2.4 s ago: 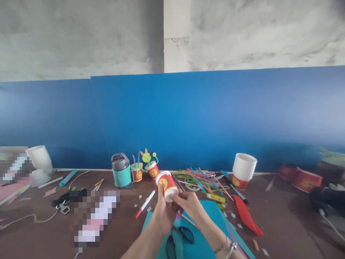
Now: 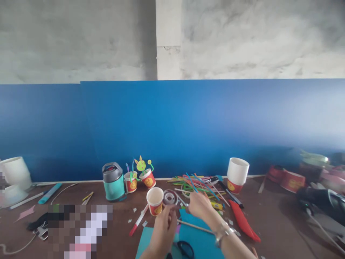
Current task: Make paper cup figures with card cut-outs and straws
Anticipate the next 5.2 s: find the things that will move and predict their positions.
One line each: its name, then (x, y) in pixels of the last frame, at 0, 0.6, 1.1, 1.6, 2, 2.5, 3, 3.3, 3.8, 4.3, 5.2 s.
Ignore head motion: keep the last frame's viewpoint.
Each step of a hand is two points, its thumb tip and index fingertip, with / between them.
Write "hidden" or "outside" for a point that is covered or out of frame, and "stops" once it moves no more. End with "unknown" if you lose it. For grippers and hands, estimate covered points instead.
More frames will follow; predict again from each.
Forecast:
blue straw: (191, 183) (190, 181) (173, 215) (175, 214) (174, 213) stops
left hand: (177, 212)/(177, 208) (173, 205)/(176, 207) (171, 203)/(173, 208) (177, 207)/(179, 214) (174, 203)/(178, 211) (179, 208)/(180, 213) (173, 204)/(177, 211) (177, 206)/(180, 214) (175, 204)/(179, 213) (175, 205)/(178, 212) (172, 203)/(176, 208)
right hand: (192, 209)/(189, 207) (192, 182)/(193, 185) (175, 216)/(177, 227) (172, 214)/(177, 227) (173, 216)/(175, 228) (174, 215)/(175, 225) (174, 215)/(176, 224) (174, 215)/(177, 226) (175, 212)/(176, 223) (176, 213)/(177, 220) (176, 214)/(177, 221)

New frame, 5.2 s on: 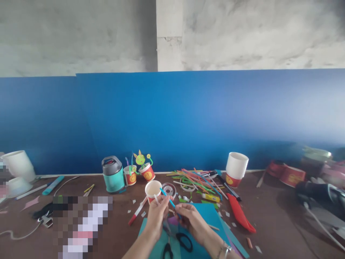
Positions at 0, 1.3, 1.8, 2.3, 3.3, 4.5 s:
blue straw: (204, 179) (204, 179) (204, 179) (204, 179) (204, 179) (172, 216)
left hand: (170, 195)/(174, 200) (175, 201)/(176, 206) (173, 198)/(174, 203) (175, 201)/(177, 206) (183, 219)/(185, 210) (173, 197)/(176, 203)
right hand: (174, 206)/(175, 212) (175, 205)/(174, 210) (174, 205)/(175, 213) (174, 208)/(175, 214) (172, 206)/(172, 207) (177, 212)/(171, 213)

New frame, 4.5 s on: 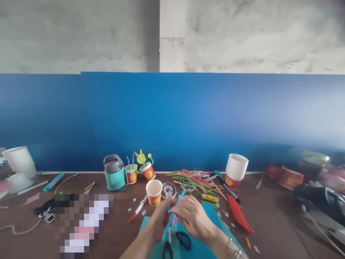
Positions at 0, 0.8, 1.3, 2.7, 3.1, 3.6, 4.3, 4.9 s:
blue straw: (174, 214) (177, 215) (180, 220) (180, 214) (179, 212) (180, 213) (179, 211) (178, 209)
left hand: (174, 196)/(176, 203) (175, 197)/(177, 203) (179, 202)/(180, 204) (177, 199)/(178, 204) (179, 201)/(179, 205) stops
right hand: (178, 211)/(172, 212) (174, 205)/(177, 214) (176, 207)/(177, 214) (176, 209)/(175, 215) (178, 207)/(176, 214) (177, 208)/(178, 216) (177, 208)/(178, 215) (178, 208)/(177, 213)

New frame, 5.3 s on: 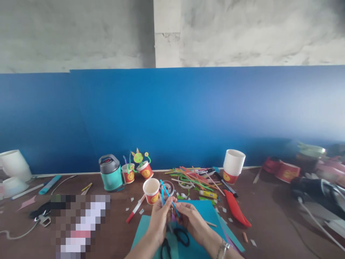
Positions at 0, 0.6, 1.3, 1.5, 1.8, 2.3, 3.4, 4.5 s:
blue straw: (164, 202) (166, 204) (167, 202) (175, 213) (173, 213) (174, 213) (175, 211) (181, 219)
blue straw: (173, 204) (173, 203) (173, 201) (182, 214) (178, 213) (177, 212) (178, 209) (184, 219)
left hand: (174, 196)/(175, 200) (176, 199)/(179, 204) (175, 199)/(177, 207) (183, 207)/(185, 220) (181, 206)/(186, 214) (183, 212)/(186, 219) (182, 209)/(182, 214) (184, 209)/(189, 211)
right hand: (174, 204)/(175, 209) (175, 206)/(176, 210) (182, 189)/(179, 196) (178, 193)/(177, 204) (177, 199)/(173, 204) (178, 197)/(170, 195) (179, 195)/(173, 193) (180, 195)/(176, 196)

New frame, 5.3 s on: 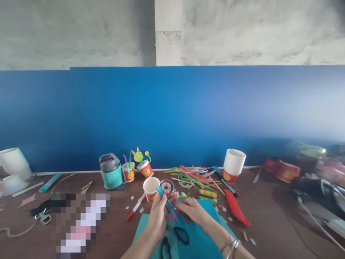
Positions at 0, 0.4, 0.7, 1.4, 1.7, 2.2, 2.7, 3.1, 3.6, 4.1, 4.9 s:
blue straw: (167, 204) (168, 204) (168, 203) (168, 204) (168, 203) (168, 202) (175, 212) (178, 219) (178, 221) (176, 219) (164, 196)
blue straw: (169, 203) (171, 203) (172, 201) (171, 203) (171, 203) (170, 202) (178, 212) (181, 219) (180, 221) (178, 219) (167, 196)
small clear tape roll: (166, 187) (166, 187) (166, 187) (166, 187) (166, 187) (166, 187) (166, 187) (166, 187) (166, 187) (166, 187) (173, 186)
left hand: (169, 193)/(169, 193) (171, 194)/(171, 194) (172, 195)/(173, 193) (171, 196)/(171, 195) (170, 196)/(171, 195) (173, 196)/(173, 196) (183, 205)/(184, 212) (185, 209)/(186, 213) (184, 210)/(186, 215) (184, 208)/(184, 214) (170, 193)/(171, 199)
right hand: (173, 203)/(178, 214) (176, 214)/(178, 217) (178, 212)/(179, 213) (177, 211)/(178, 214) (174, 208)/(177, 214) (179, 199)/(180, 205) (177, 197)/(173, 194) (177, 198)/(175, 197) (177, 201)/(174, 199) (180, 195)/(176, 194) (176, 183)/(171, 186)

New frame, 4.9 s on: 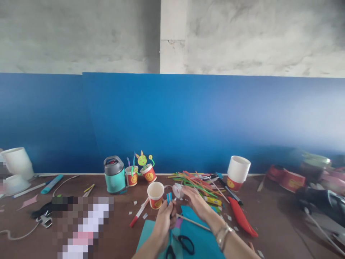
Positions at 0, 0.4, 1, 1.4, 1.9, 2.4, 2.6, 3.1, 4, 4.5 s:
blue straw: (168, 202) (175, 208) (176, 209) (176, 210) (178, 211) (177, 209) (177, 210) (179, 216) stops
blue straw: (171, 201) (177, 208) (178, 209) (178, 210) (180, 212) (179, 210) (179, 210) (182, 216) stops
small clear tape roll: (178, 191) (189, 212) (189, 212) (189, 214) (190, 213) (189, 212) (189, 212) (192, 214) (193, 217) (193, 217)
left hand: (175, 199)/(175, 205) (188, 210)/(188, 207) (187, 208)/(187, 208) (188, 210)/(186, 207) (188, 210)/(188, 214) (188, 211)/(188, 214) (187, 210)/(187, 205) (188, 217)/(190, 214) (191, 217)/(195, 218) (190, 218)/(194, 217)
right hand: (180, 188)/(175, 192) (189, 205)/(185, 211) (190, 205)/(187, 215) (190, 207)/(187, 216) (192, 210)/(189, 212) (194, 213)/(189, 215) (192, 212)/(190, 215) (194, 219)/(188, 215) (195, 217)/(192, 222) (196, 220)/(194, 224)

